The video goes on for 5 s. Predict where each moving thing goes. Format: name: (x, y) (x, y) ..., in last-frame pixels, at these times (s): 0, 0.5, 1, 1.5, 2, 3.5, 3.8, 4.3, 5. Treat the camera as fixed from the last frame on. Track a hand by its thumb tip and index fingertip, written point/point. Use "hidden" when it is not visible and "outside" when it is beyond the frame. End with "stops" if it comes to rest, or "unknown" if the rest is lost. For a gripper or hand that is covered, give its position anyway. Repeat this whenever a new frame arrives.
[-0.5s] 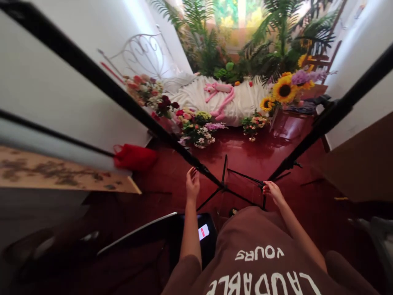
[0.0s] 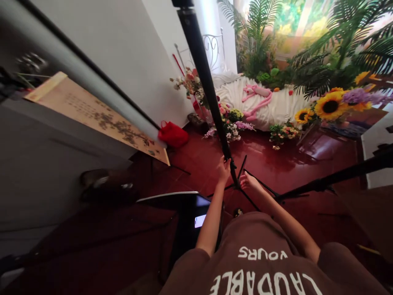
black telescopic light stand: (322, 184) (322, 184) (322, 184) (322, 184) (322, 184) (382, 155) (384, 153) (387, 151) outside
black telescopic light stand: (216, 115) (219, 116) (219, 116) (218, 116) (220, 115) (223, 138) stops
left hand: (230, 159)/(228, 156) (229, 159)/(227, 155) (228, 156)/(228, 154) (225, 143)/(224, 140) (224, 142)/(223, 140) (327, 183)/(330, 177) stops

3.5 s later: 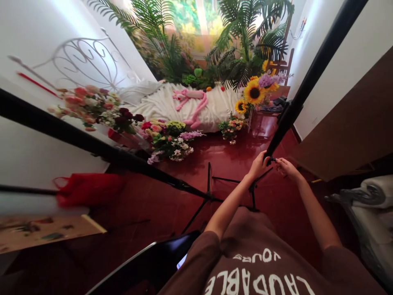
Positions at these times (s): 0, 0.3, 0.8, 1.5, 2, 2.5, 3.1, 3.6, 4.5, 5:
black telescopic light stand: (287, 121) (287, 120) (286, 118) (288, 119) (286, 123) (285, 122) (283, 122) (281, 124) (265, 161) (265, 161)
black telescopic light stand: (138, 166) (138, 166) (138, 166) (138, 166) (138, 166) (138, 166) (138, 166) (138, 166) (138, 166) (123, 146)
left hand: (269, 157)/(269, 151) (268, 157)/(269, 152) (268, 157)/(269, 152) (269, 158)/(268, 151) (269, 160)/(268, 151) (270, 159)/(268, 152) (270, 159)/(269, 152) (263, 164)/(264, 158) (171, 181)/(175, 176) (170, 182)/(173, 177)
right hand: (275, 160)/(276, 162) (277, 161)/(278, 160) (278, 164)/(278, 162) (283, 107)/(290, 100) (269, 139)/(272, 134) (276, 165)/(280, 154) (277, 157)/(280, 152) (277, 162)/(275, 162) unknown

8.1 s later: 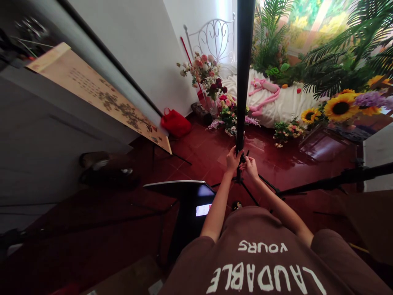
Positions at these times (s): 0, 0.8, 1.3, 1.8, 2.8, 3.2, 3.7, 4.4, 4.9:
black telescopic light stand: (329, 183) (329, 183) (329, 183) outside outside outside (390, 157) (332, 180) (332, 180)
black telescopic light stand: (241, 111) (241, 111) (238, 128) stops
left hand: (243, 150)/(240, 147) (245, 171)/(245, 166) (304, 179)/(305, 175) (337, 185)/(338, 178) (367, 177)/(366, 168) outside (363, 180)/(364, 170) (246, 166)/(247, 167) (237, 154)/(236, 151)
right hand: (246, 157)/(246, 158) (268, 174)/(267, 169) (328, 194)/(330, 198) (345, 191)/(338, 191) (343, 193)/(343, 186) (350, 187)/(345, 184) (339, 190)/(345, 191) (284, 180)/(284, 180) (250, 159)/(247, 164)

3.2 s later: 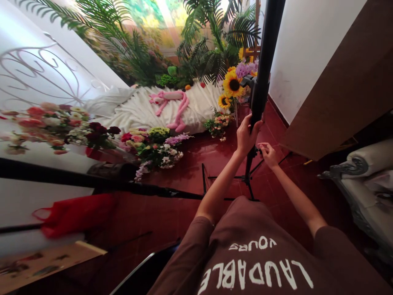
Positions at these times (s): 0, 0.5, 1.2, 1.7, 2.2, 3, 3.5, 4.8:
black telescopic light stand: (258, 107) (258, 113) (245, 153) stops
black telescopic light stand: (123, 186) (123, 186) (123, 186) (123, 186) (82, 167) (68, 173) (67, 172) (111, 184)
left hand: (260, 123)/(257, 114) (256, 140)/(254, 131) (184, 196)/(187, 194) (156, 199)/(156, 195) (159, 190)/(160, 186) (127, 186)/(131, 182) (110, 184)/(117, 178) (236, 156)/(238, 152)
right hand: (261, 146)/(259, 145) (261, 151)/(262, 150) (225, 176)/(225, 176) (180, 188)/(180, 196) (164, 195)/(174, 196) (167, 200)/(177, 196) (169, 193)/(176, 199) (256, 157)/(256, 161)

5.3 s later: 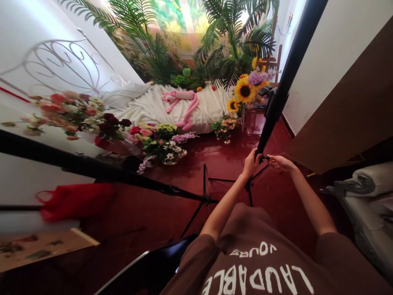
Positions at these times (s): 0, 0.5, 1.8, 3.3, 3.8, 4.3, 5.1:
black telescopic light stand: (273, 115) (272, 115) (273, 119) (258, 158) stops
black telescopic light stand: (126, 176) (126, 176) (126, 176) (126, 176) (89, 165) (86, 165) (65, 171)
left hand: (260, 154)/(261, 150) (260, 153)/(261, 151) (259, 157)/(258, 150) (154, 196)/(159, 192) (152, 189)/(162, 182) (152, 190)/(162, 184) (155, 190)/(160, 184)
right hand: (267, 155)/(268, 161) (269, 158)/(268, 158) (257, 153)/(260, 143) (232, 180)/(232, 181) unknown

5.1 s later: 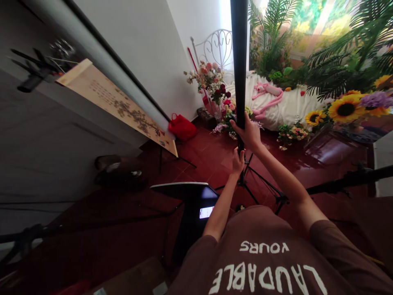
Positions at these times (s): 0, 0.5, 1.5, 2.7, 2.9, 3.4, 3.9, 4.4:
black telescopic light stand: (335, 185) (335, 185) (335, 185) (335, 185) (385, 163) outside (392, 155) outside
black telescopic light stand: (241, 111) (240, 113) (241, 116) (251, 128) stops
left hand: (242, 150)/(242, 148) (242, 152)/(241, 149) (243, 152)/(241, 148) (323, 186)/(325, 180) (342, 186)/(343, 179) stops
right hand: (232, 122)/(237, 112) (234, 144)/(238, 137) (245, 160)/(249, 162) unknown

